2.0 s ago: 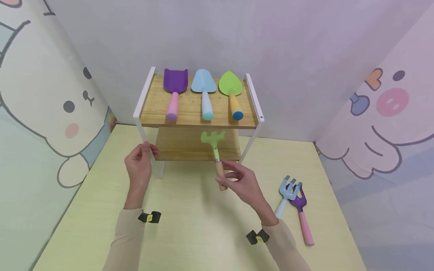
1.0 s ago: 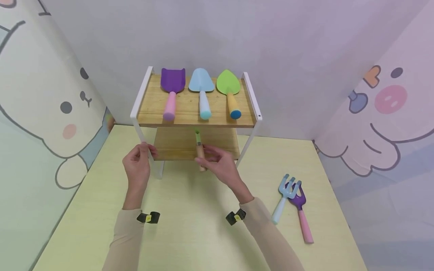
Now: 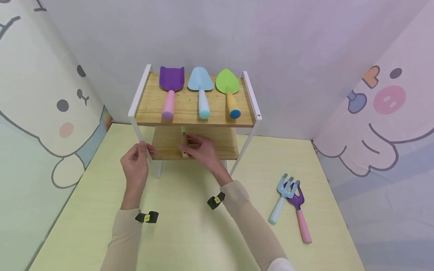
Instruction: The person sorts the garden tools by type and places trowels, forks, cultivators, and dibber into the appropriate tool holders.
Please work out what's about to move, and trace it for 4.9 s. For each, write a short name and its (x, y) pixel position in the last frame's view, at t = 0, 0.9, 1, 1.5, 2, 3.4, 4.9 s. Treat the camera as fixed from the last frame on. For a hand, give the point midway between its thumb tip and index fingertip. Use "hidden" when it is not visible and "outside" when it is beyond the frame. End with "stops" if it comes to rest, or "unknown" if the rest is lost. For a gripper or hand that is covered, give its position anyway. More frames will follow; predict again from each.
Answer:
green hand rake with wooden handle: (184, 133) (175, 130) (175, 130) (172, 130) stops
right hand: (181, 142) (170, 139) (169, 139) (165, 139) (167, 138) (186, 148) (222, 170)

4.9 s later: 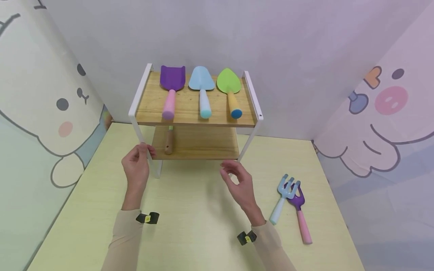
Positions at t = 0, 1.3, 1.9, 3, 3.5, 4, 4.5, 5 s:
right hand: (223, 170) (257, 186) (271, 194) (281, 212) (282, 212) (284, 211) (284, 208) (281, 207)

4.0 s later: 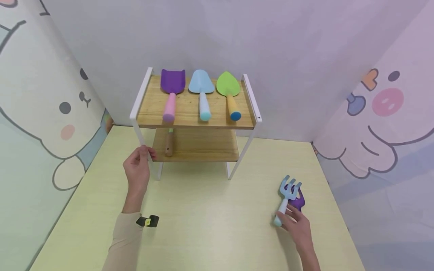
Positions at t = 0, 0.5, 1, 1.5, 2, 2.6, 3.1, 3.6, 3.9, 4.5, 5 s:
light blue garden fork: (285, 199) (285, 196) (282, 193) (277, 193) (270, 192) (259, 192) (249, 190) (237, 186) (232, 181) (226, 170) (222, 161)
right hand: (284, 212) (284, 210) (281, 209) (276, 209) (270, 210) (262, 211) (252, 209) (241, 206) (236, 201) (229, 190) (224, 180)

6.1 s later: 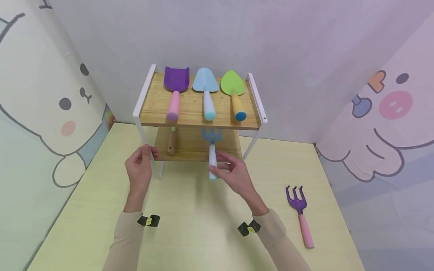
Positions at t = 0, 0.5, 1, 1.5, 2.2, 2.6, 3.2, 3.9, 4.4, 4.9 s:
light blue garden fork: (212, 147) (210, 142) (208, 140) (206, 138) (203, 135) stops
right hand: (212, 162) (209, 156) (206, 153) (204, 149) (200, 146) (199, 144) (199, 143) (205, 147) (207, 153) (212, 159)

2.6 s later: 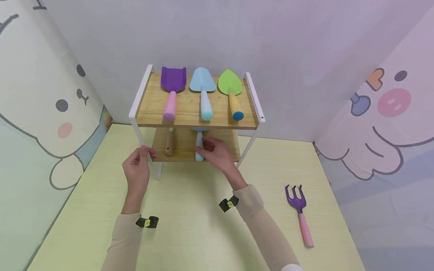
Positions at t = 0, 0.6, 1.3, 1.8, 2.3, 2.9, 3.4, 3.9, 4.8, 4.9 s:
right hand: (196, 144) (197, 144) (203, 147) (205, 153) (210, 159) (220, 167) (228, 174) (235, 181) (252, 190) (254, 190)

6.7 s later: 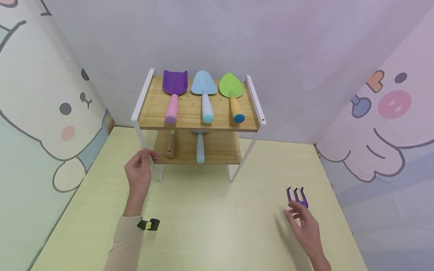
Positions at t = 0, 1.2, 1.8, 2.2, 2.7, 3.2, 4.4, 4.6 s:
purple cultivator with pink handle: (302, 207) (303, 216) (304, 216) (301, 215) (298, 211) (297, 206) (289, 200) (287, 199)
right hand: (290, 212) (309, 227) (307, 228) (306, 229) (302, 225) (299, 220) (292, 214) (291, 214)

